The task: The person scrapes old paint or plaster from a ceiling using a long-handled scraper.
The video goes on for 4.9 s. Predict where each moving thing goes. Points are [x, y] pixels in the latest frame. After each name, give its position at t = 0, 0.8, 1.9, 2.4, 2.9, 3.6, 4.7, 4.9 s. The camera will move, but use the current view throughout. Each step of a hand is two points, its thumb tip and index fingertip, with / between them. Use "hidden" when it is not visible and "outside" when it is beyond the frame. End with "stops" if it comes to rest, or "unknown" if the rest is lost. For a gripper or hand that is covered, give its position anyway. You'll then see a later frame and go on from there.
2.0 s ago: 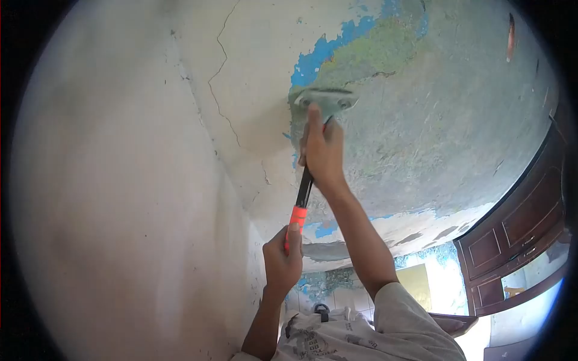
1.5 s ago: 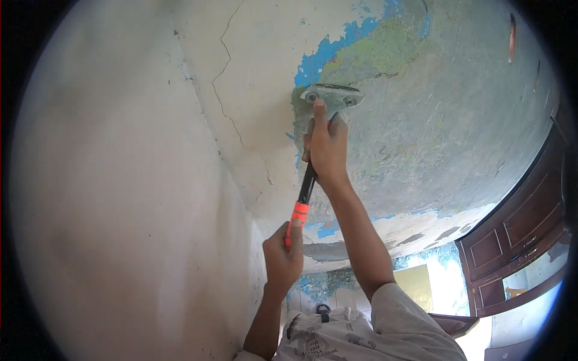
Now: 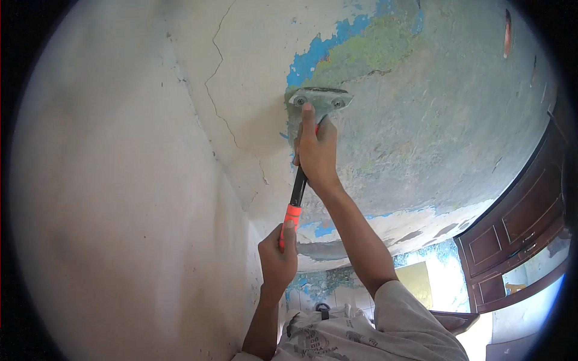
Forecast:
long-handled scraper with black and orange handle: [302, 175] [312, 165] [314, 153] [309, 171] [315, 154] [330, 172] [333, 169] [331, 179]
left hand: [290, 220]/[295, 244] [301, 218]/[304, 238] [296, 205]/[300, 232] [298, 221]/[302, 246] [299, 206]/[301, 231] [310, 222]/[332, 238] [320, 223]/[337, 245] [320, 231]/[335, 253]
right hand: [305, 105]/[302, 134] [317, 89]/[314, 124] [323, 73]/[318, 109] [310, 98]/[309, 130] [324, 76]/[318, 111] [331, 112]/[325, 123] [334, 93]/[325, 117] [331, 102]/[322, 125]

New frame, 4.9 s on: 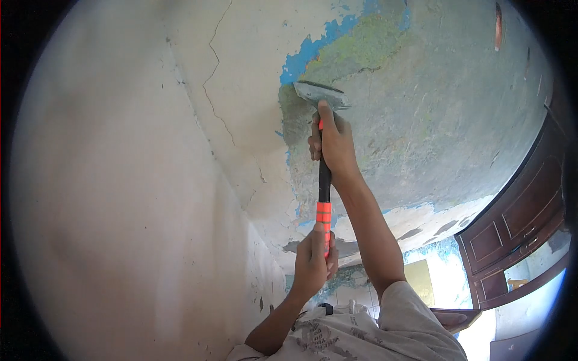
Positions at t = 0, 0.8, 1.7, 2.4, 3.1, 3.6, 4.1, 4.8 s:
long-handled scraper with black and orange handle: [324, 172] [318, 175] [315, 162] [314, 157] [312, 157] [310, 163] [312, 154] [314, 156]
left hand: [315, 223]/[331, 246] [312, 223]/[308, 232] [309, 217]/[315, 237] [310, 211]/[314, 232] [304, 209]/[309, 233] [302, 211]/[309, 233] [302, 205]/[307, 231] [305, 207]/[309, 232]
right hand: [322, 99]/[315, 122] [324, 114]/[311, 129] [318, 94]/[309, 116] [313, 87]/[311, 117] [315, 84]/[311, 114] [312, 91]/[310, 119] [315, 83]/[312, 112] [315, 88]/[313, 117]

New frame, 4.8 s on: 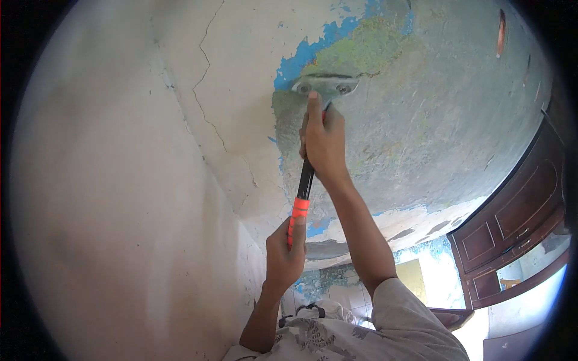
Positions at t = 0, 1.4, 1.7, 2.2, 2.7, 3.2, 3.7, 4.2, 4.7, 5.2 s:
long-handled scraper with black and orange handle: [308, 166] [306, 169] [310, 161] [312, 160] [316, 153] [316, 159] [316, 167] [323, 164] [324, 167] [327, 153]
left hand: [299, 218]/[303, 242] [299, 216]/[303, 241] [302, 213]/[304, 238] [303, 213]/[306, 238] [303, 207]/[306, 231] [307, 211]/[309, 237] [307, 219]/[309, 240] [318, 216]/[320, 229] [320, 222]/[322, 235] [321, 211]/[322, 229]
right hand: [311, 95]/[308, 125] [312, 94]/[308, 124] [318, 85]/[313, 115] [318, 86]/[315, 115] [326, 76]/[320, 102] [322, 87]/[317, 111] [323, 92]/[317, 116] [323, 92]/[319, 114] [327, 91]/[321, 115] [330, 76]/[326, 103]

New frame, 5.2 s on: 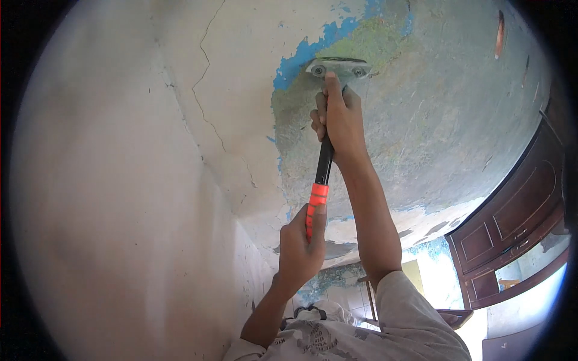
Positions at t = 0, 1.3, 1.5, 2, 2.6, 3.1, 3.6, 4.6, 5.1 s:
long-handled scraper with black and orange handle: [326, 153] [321, 164] [322, 157] [326, 165] [328, 166] [326, 157] [330, 154] [329, 152] [331, 164]
left hand: [321, 210]/[321, 229] [316, 216]/[317, 235] [316, 211]/[318, 233] [323, 220]/[324, 236] [327, 219]/[328, 234] [325, 213]/[327, 225] [328, 212]/[329, 227] [327, 208]/[329, 226] [331, 217]/[332, 236]
right hand: [330, 76]/[326, 102] [321, 87]/[320, 118] [322, 79]/[320, 109] [325, 90]/[322, 116] [326, 88]/[326, 117] [323, 79]/[324, 108] [328, 79]/[327, 108] [327, 74]/[326, 106] [326, 87]/[326, 115]

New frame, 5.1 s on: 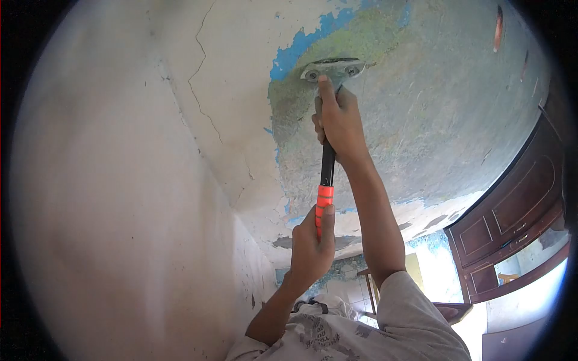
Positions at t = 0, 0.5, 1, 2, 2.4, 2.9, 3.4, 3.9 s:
long-handled scraper with black and orange handle: [329, 153] [328, 162] [343, 198] [342, 162] [347, 165] [353, 165] stops
left hand: [330, 208]/[331, 227] [323, 220]/[335, 239] [328, 191]/[328, 182] [343, 94]/[356, 105] [344, 89]/[359, 103] [347, 88]/[362, 102] [348, 84]/[362, 98] unknown
right hand: [323, 77]/[323, 105] [322, 170]/[312, 181] [337, 216]/[341, 214] [341, 216]/[353, 182] [349, 221]/[360, 184] [357, 222]/[367, 182] stops

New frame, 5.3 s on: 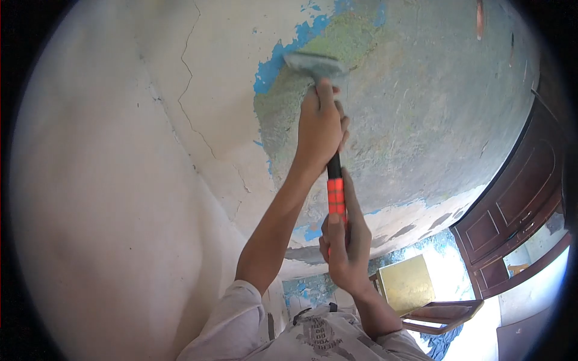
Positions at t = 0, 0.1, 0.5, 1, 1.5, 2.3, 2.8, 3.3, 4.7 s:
long-handled scraper with black and orange handle: [333, 160] [332, 152] [328, 158] [339, 174] [349, 171] [306, 195] [283, 194] [295, 183] [279, 181]
left hand: [327, 82]/[341, 98] [326, 69]/[342, 85] [325, 76]/[340, 93] [336, 103]/[352, 118] [341, 96]/[356, 112] [300, 154]/[316, 156] [283, 162]/[299, 170] [300, 232]/[305, 232] [277, 228]/[285, 229]
right hand: [336, 212]/[347, 175] [335, 206]/[348, 166] [328, 211]/[340, 173] [339, 227]/[349, 189] [354, 220]/[363, 182] [307, 244]/[320, 210] [325, 206]/[327, 183] [298, 121]/[290, 144] [280, 111]/[281, 134]

